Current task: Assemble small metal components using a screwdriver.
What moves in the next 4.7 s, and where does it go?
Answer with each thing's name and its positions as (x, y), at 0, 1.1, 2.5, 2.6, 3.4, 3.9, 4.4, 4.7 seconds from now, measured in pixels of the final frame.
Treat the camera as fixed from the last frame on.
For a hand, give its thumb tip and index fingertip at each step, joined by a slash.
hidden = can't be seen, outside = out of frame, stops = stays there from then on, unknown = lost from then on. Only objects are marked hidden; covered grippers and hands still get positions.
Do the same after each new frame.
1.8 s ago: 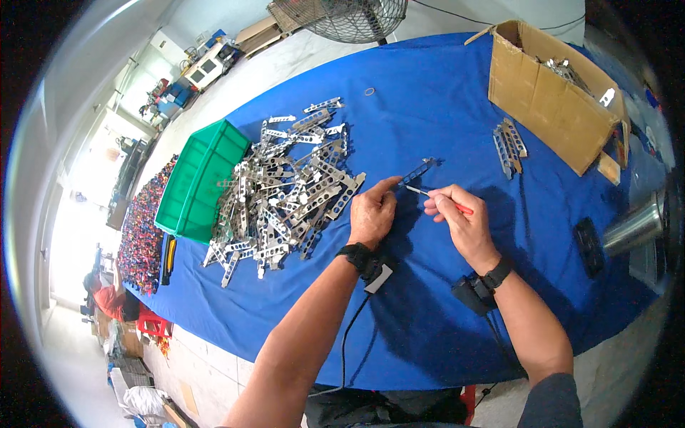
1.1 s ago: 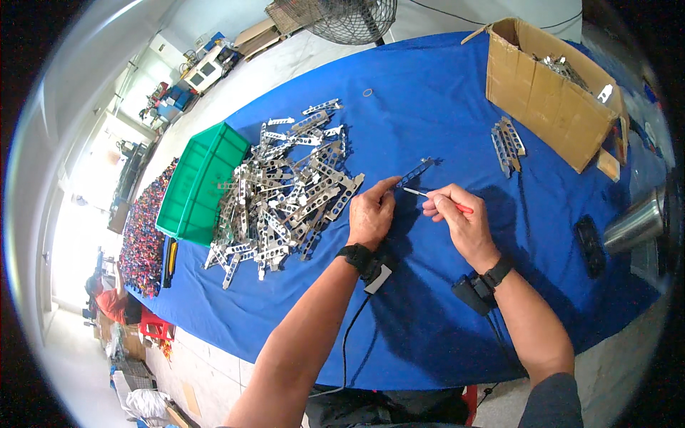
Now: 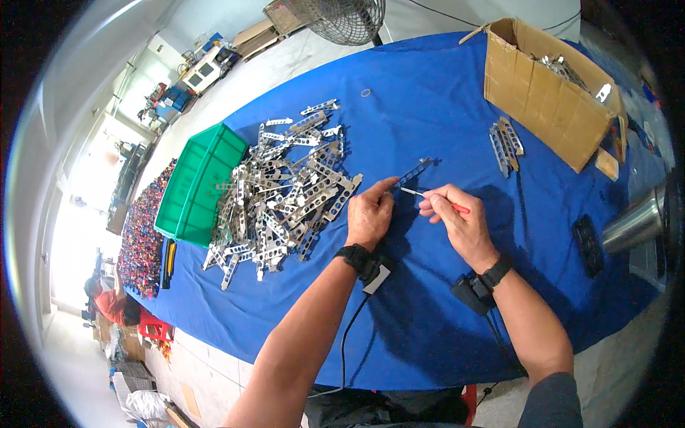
red-handled thin metal tool: (435, 200) (510, 165) (475, 176) (475, 176) (473, 176) (461, 182) (445, 187) (453, 184)
perforated metal strip: (413, 172) (470, 162) (490, 154) stops
perforated metal strip: (342, 197) (342, 197) (348, 195) (348, 195) (401, 177) stops
left hand: (387, 193)/(393, 179) (400, 197)/(399, 188) (346, 175)/(349, 158) (346, 166)/(346, 152) (377, 188)/(377, 182) (375, 192)/(380, 181) stops
right hand: (436, 193)/(426, 197) (518, 154)/(510, 166) (481, 165)/(476, 180) unknown

